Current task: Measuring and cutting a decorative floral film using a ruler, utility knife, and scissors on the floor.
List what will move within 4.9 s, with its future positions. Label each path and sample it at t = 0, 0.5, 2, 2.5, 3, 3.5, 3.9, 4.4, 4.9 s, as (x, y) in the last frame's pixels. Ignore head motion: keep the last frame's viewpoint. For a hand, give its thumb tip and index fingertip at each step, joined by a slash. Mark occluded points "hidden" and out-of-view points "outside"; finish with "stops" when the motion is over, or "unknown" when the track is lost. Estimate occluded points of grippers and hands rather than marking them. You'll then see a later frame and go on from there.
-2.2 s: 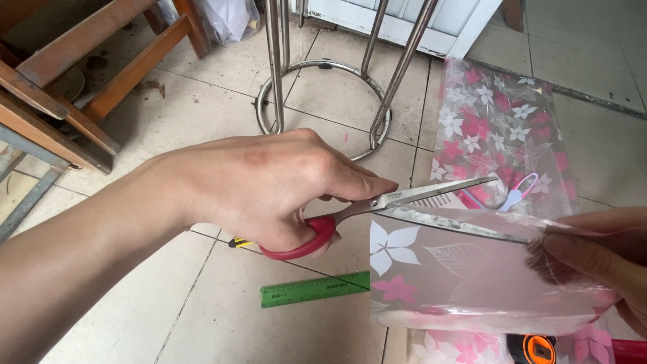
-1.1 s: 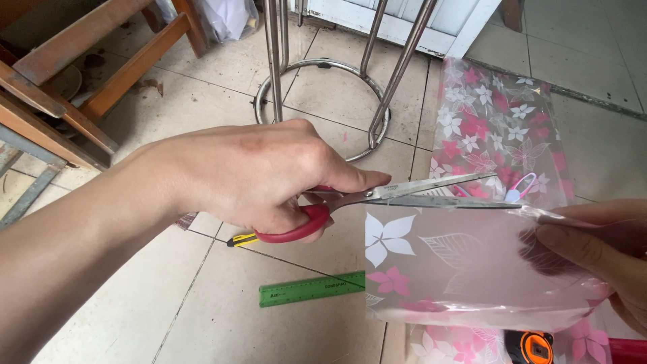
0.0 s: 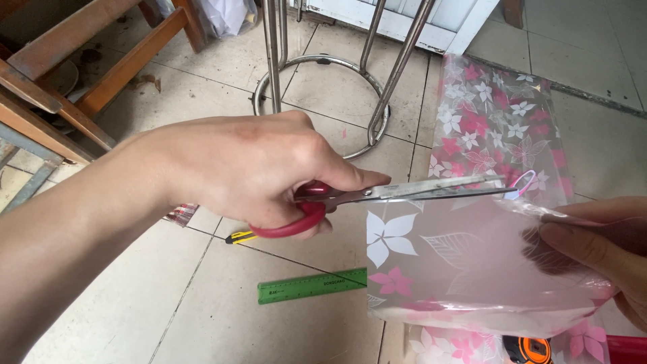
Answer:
red-handled scissors: (368, 193) (365, 130) (416, 173) (456, 192) (382, 199) (377, 200) (385, 105) (439, 134) (436, 139)
cut piece of floral film: (483, 263) (480, 264) (441, 228) (436, 267) (434, 264) (431, 257) (449, 229) (478, 193) (498, 236)
left hand: (311, 213)/(391, 193) (388, 199)/(393, 152) (419, 259)/(428, 197) (426, 278)/(460, 206) (352, 254)/(415, 208) (335, 245)/(365, 203) (444, 175)/(413, 146) (433, 215)/(448, 161) (439, 219)/(457, 156)
right hand: (551, 232)/(539, 213) (547, 233)/(544, 213) (548, 249)/(615, 119) (467, 276)/(459, 210) (462, 243)/(472, 229) (461, 239)/(474, 227) (514, 187)/(499, 153) (585, 184)/outside (545, 217)/(552, 196)

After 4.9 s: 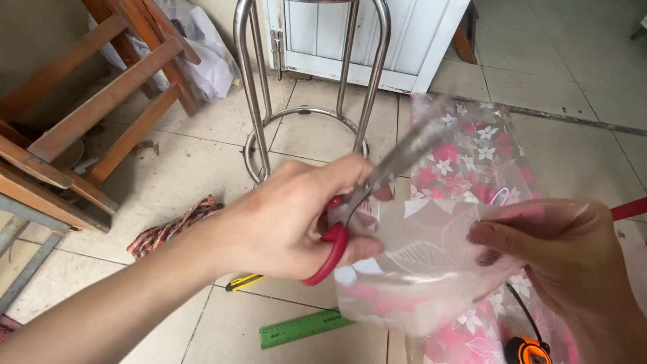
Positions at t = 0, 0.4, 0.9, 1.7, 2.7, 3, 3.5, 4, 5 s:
red-handled scissors: (364, 192) (335, 223) (284, 217) (290, 223) (324, 233) (314, 210) (316, 228) (316, 230) (295, 137)
cut piece of floral film: (435, 258) (435, 263) (439, 258) (432, 260) (410, 273) (408, 263) (407, 268) (406, 269) (402, 228)
left hand: (376, 251)/(380, 203) (297, 249)/(348, 208) (248, 251)/(299, 213) (254, 250)/(302, 236) (274, 246)/(337, 225) (263, 233)/(333, 214) (262, 246)/(328, 214) (267, 243)/(325, 221) (329, 183)/(319, 156)
right hand: (480, 236)/(482, 219) (478, 243)/(479, 228) (482, 234)/(485, 220) (476, 238)/(478, 224) (453, 251)/(456, 234) (450, 247)/(452, 235) (445, 250)/(449, 235) (445, 248)/(451, 233) (468, 199)/(459, 204)

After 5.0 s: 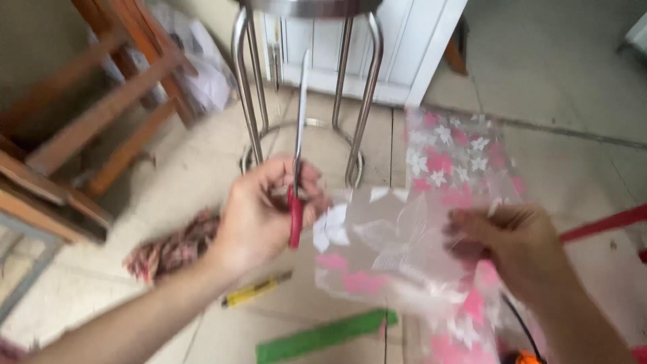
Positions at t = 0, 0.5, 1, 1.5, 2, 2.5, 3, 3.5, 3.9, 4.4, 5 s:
red-handled scissors: (297, 167) (311, 261) (312, 309) (319, 293) stops
cut piece of floral film: (399, 248) (409, 250) (449, 308) (456, 319) (456, 327) (444, 327) (431, 322) (419, 303) (420, 315) (416, 310) (433, 316)
green plastic ruler: (326, 335) (326, 335) (326, 335) (326, 335) (351, 324) (369, 268) (391, 247) (422, 256) (427, 271) (425, 277) (427, 282)
left hand: (328, 207)/(319, 181) (302, 291)/(293, 271) (276, 331)/(283, 319) outside/(316, 360) outside/(315, 346) (315, 325)/(316, 338) (365, 308)/(365, 314) (356, 284)/(364, 253) (356, 286)/(334, 286) (354, 297)/(352, 296) (360, 312)/(332, 322)
right hand: (462, 219)/(453, 225) (458, 220)/(449, 216) (460, 250)/(453, 245) (460, 250)/(453, 251) (454, 256)/(449, 261) (446, 261)/(442, 265) (456, 253)/(452, 261) (453, 287)/(439, 282) (477, 290)/(454, 274) (487, 292)/(479, 276) (493, 288)/(505, 282)

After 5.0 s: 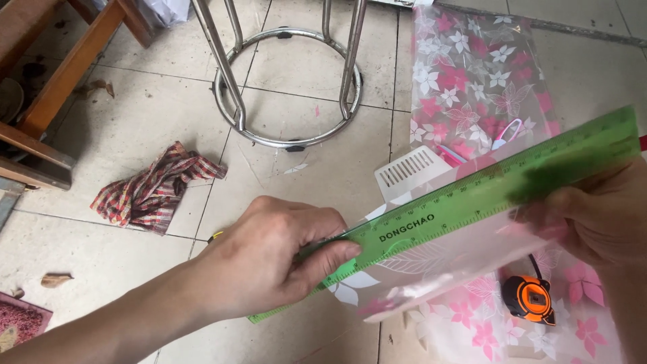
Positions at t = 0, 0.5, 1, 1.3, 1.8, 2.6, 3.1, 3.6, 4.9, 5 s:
red-handled scissors: (298, 227) (298, 227) (298, 227) (298, 227) (298, 227) (298, 227) (298, 227) (298, 227) (281, 234) (245, 230)
cut piece of floral film: (445, 248) (458, 219) (381, 260) (385, 265) (361, 309) (350, 319) (344, 323) (358, 302) (373, 264) (373, 264)
green plastic ruler: (450, 209) (426, 195) (346, 245) (341, 248) (338, 248) (328, 256) (330, 256) (317, 248) (326, 240) (325, 239)
left hand: (352, 248)/(316, 260) (385, 239)/(373, 266) (330, 259)/(324, 278) (328, 262)/(310, 278) (316, 254)/(306, 261) (308, 257)/(306, 253) (311, 261)/(309, 246) (307, 255)/(299, 244) (302, 250)/(296, 255) (289, 242)/(289, 240)
right hand: (521, 210)/(539, 204) (463, 141)/(463, 134) (361, 215)/(372, 208) (427, 256)/(424, 247) (415, 247)/(419, 229) (363, 261)/(366, 254) (365, 255)/(365, 251) (360, 224)/(358, 210) (317, 258)/(332, 224) (317, 259)/(331, 224)

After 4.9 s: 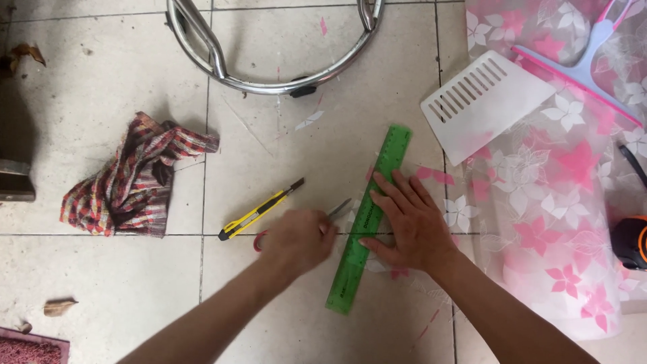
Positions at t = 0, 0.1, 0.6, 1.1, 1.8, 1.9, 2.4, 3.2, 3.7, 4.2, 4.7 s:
red-handled scissors: (308, 226) (257, 232) (259, 240) stops
green plastic ruler: (368, 218) (367, 218) (367, 218) (367, 218) (367, 218) (367, 218) (368, 217) (376, 198) (377, 195) (395, 179) (395, 179)
yellow utility knife: (261, 209) (261, 209) (261, 204) (287, 191) (313, 202) (315, 224) (324, 230) (340, 207) (340, 193) (371, 175) (373, 174)
left hand: (336, 232)/(329, 236) (318, 225)/(317, 220) (265, 238)/(265, 227) (285, 224)/(281, 202) (313, 224)/(313, 212) (324, 250)/(313, 235) (343, 271)/(319, 244) (342, 224)/(336, 228) (342, 200)/(333, 203) (368, 200)/(361, 193) (369, 192)/(365, 192)
right hand: (358, 239)/(371, 193) (359, 240)/(371, 193) (361, 243)/(373, 196) (358, 239)/(372, 196) (356, 242)/(373, 196) (357, 242)/(375, 197) (351, 253)/(383, 182) (351, 266)/(383, 172) (351, 266)/(379, 182) stops

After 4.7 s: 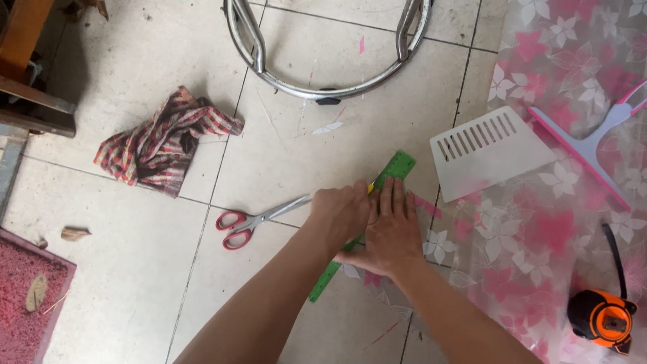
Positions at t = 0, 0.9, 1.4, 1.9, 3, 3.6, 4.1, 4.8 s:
yellow utility knife: (369, 189) (367, 189) (372, 193) (363, 202) (338, 237) (323, 258) (315, 269) (292, 243)
left hand: (361, 204)/(358, 203) (361, 205)/(355, 199) (361, 210)/(358, 210) (351, 223)/(347, 218) (323, 257)/(321, 256) (306, 281)/(305, 279) (300, 288)/(299, 290) (281, 260)/(280, 258)
right hand: (332, 262)/(374, 193) (342, 257)/(377, 193) (347, 257)/(375, 195) (353, 259)/(374, 195) (341, 259)/(376, 194) stops

